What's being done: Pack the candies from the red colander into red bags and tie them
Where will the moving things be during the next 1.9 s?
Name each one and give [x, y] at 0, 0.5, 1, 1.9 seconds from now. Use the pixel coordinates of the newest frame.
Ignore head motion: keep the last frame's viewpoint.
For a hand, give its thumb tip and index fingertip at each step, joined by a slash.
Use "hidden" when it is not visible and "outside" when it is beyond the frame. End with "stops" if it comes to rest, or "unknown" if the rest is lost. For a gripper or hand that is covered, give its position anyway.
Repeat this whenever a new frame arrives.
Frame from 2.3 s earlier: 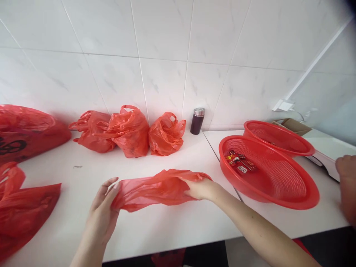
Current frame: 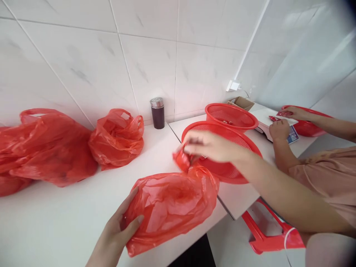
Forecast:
red and yellow candy packet: [182, 158] [160, 195] stops
handful of red and white wrapped candies: [205, 153] [205, 153] [199, 147] [204, 141]
left hand: [142, 208]/[137, 188] [144, 215]/[135, 191] [141, 214]/[131, 194] [142, 214]/[134, 191]

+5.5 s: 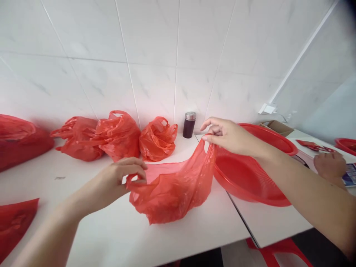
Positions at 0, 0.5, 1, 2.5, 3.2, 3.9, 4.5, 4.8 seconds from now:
red plastic bag: [170, 193] [153, 180] [150, 188] [153, 186] [146, 183] [154, 181] stops
right hand: [205, 136]/[203, 131] [204, 129]/[197, 122] [146, 151]/[134, 140] [178, 152]/[180, 163] [156, 171]/[154, 173] [168, 166]/[167, 169] [159, 175]/[166, 169] [163, 175]/[166, 169]

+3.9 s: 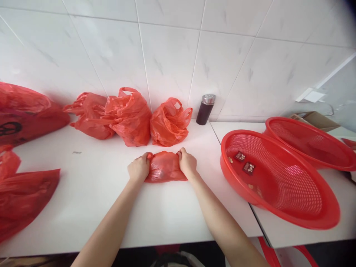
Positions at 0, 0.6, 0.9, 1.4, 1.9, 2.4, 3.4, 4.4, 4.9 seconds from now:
red plastic bag: [165, 168] [166, 171] [167, 170] [169, 180] [175, 182] [175, 183] [38, 207] [45, 192] [49, 185]
red plastic bag stuffed with spare bags: [170, 123] [170, 123] [170, 123] [170, 123] [170, 123] [170, 123] [170, 123] [170, 123] [170, 141]
left hand: [148, 157]/[151, 155] [161, 157]/[157, 152] [159, 160]/[158, 155] [154, 161]/[159, 161] [149, 182]/[145, 197] [155, 175]/[154, 160] [56, 182]/[63, 173] unknown
right hand: [180, 153]/[178, 155] [170, 161]/[178, 156] [173, 161]/[177, 155] [178, 156]/[185, 158] [196, 147]/[198, 147] [190, 147]/[189, 146] [169, 162]/[168, 164] [173, 152]/[171, 154] [165, 142]/[160, 143]

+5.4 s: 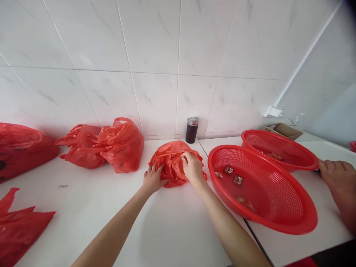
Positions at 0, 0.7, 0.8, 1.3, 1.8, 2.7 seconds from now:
red plastic bag: hidden [201, 189] [200, 189] [195, 190] [185, 193] [156, 221]
red plastic bag stuffed with spare bags: [174, 163] [171, 155] [169, 155] [171, 141] stops
left hand: [168, 179]/[163, 164] [159, 160]/[156, 157] [157, 159]/[153, 156] [161, 154]/[161, 149] [155, 189]/[160, 186] [107, 209]/[107, 208]
right hand: [185, 159]/[181, 160] [241, 166]/[242, 175] unknown

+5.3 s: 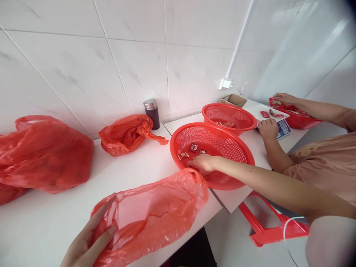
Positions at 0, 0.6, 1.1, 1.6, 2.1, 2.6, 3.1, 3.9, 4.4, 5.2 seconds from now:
red plastic bag: [153, 215] [169, 221] [162, 219] [159, 219] [156, 219] [156, 219] [156, 219] [136, 235] [132, 233] [121, 238]
red and gold candy packet: [192, 164] [182, 150] [167, 205] stops
handful of dark red wrapped candies: [194, 151] [194, 151] [194, 151] [182, 153] [183, 152] [186, 151] [182, 141] [136, 207] [133, 213] [129, 228]
left hand: [113, 223]/[110, 200] [132, 221]/[125, 198] [132, 224]/[125, 202] [129, 229]/[120, 208] [124, 232]/[120, 210] unknown
right hand: [198, 177]/[188, 170] [170, 165]/[169, 157] [182, 150]/[182, 141] [180, 157]/[182, 149] [184, 158]/[182, 151] [187, 153]/[183, 150] [182, 140]/[179, 134] [144, 199]/[135, 202] [143, 201]/[134, 210] [177, 202]/[183, 205]

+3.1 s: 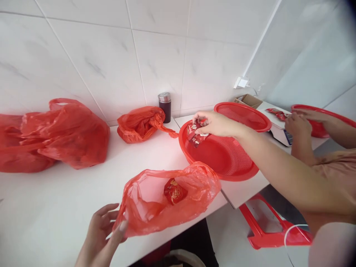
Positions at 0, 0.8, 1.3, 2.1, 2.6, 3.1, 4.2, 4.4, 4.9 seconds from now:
red plastic bag: [168, 199] [151, 207] [148, 206] [139, 208] [88, 213] [83, 209] [111, 203] [107, 213] [113, 191]
handful of dark red wrapped candies: [197, 132] [150, 186] [148, 190] [144, 202] hidden hidden hidden hidden hidden
left hand: [126, 215]/[121, 205] [112, 219]/[117, 216] [110, 218]/[115, 214] [85, 222]/[92, 219] outside [114, 158]/[118, 160] [97, 165]/[108, 154] [99, 181]/[113, 172] [64, 205]/[82, 205]
right hand: [197, 132]/[194, 125] [158, 180]/[150, 181] [157, 182]/[149, 188] [188, 187]/[194, 190] [170, 123]/[168, 121] [27, 148]/[10, 148] [115, 158]/[110, 161] [127, 153]/[126, 164] [145, 147]/[148, 154]

